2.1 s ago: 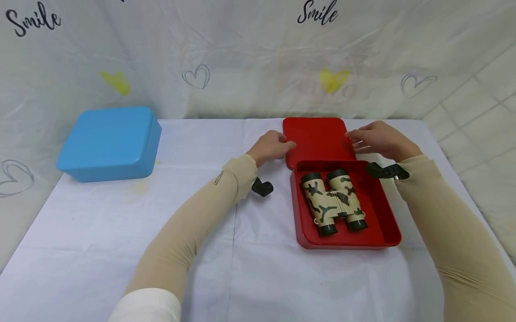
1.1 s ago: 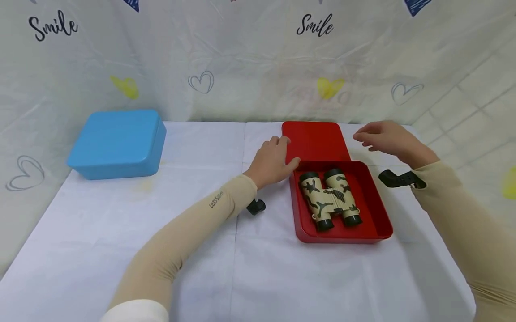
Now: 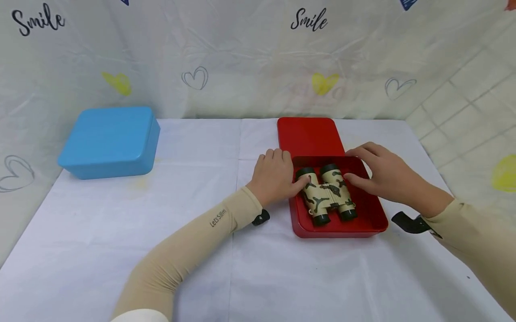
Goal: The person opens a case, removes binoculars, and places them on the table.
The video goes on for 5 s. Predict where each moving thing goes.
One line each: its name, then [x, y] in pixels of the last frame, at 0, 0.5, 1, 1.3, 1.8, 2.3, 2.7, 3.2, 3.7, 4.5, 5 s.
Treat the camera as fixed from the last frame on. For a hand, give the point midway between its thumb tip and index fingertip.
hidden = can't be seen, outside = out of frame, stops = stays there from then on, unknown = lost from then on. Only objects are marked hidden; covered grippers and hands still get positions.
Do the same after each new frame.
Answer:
right hand: [354, 167] [344, 184] [343, 196] [337, 198] [335, 200] [333, 199] [331, 201] [330, 201] stops

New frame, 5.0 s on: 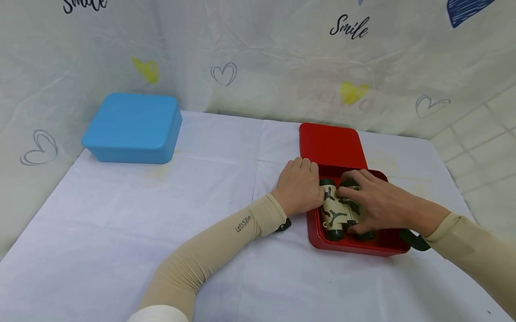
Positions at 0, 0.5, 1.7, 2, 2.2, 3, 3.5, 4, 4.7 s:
camouflage binoculars: [344, 208] [342, 208] [344, 207] [346, 208] [348, 208] [354, 208] [356, 207] [360, 205] [369, 202]
right hand: [350, 214] [347, 215] [349, 213] [351, 214] [353, 215] [359, 215] [362, 214] [364, 214] [374, 209]

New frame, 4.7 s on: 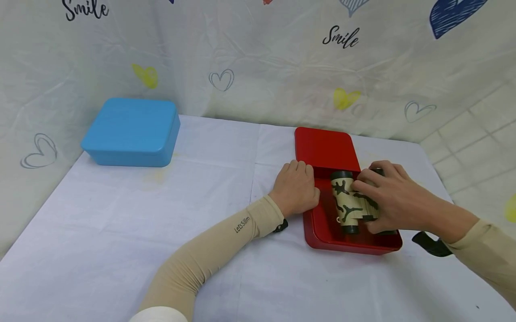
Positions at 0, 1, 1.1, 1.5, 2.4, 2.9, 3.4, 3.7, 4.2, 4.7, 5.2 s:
camouflage binoculars: [362, 201] [376, 193] [378, 193] [384, 191] [389, 191] [392, 190] [396, 190] [399, 189] [401, 190] [402, 191] [405, 190]
right hand: [367, 208] [382, 200] [384, 200] [389, 198] [395, 197] [399, 197] [402, 195] [404, 195] [407, 194] [407, 196] [413, 195]

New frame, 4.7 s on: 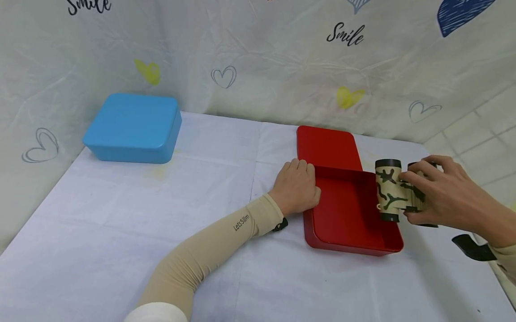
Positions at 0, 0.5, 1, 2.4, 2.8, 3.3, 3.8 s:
camouflage binoculars: [406, 191] [408, 191] [420, 189] [433, 193] [432, 196] [432, 198] [428, 202]
right hand: [411, 197] [416, 196] [422, 196] [436, 200] [441, 202] [440, 206] [433, 209]

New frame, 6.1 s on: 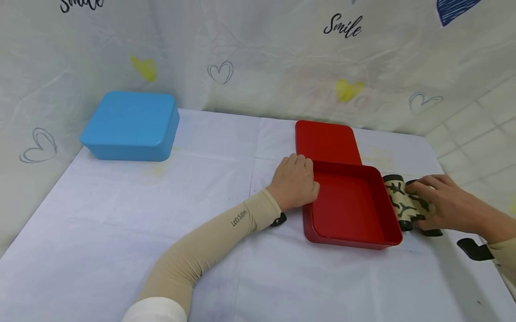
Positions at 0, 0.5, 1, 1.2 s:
left hand: [314, 179] [307, 168] [264, 136] unknown
right hand: [420, 210] [423, 181] [372, 145] unknown

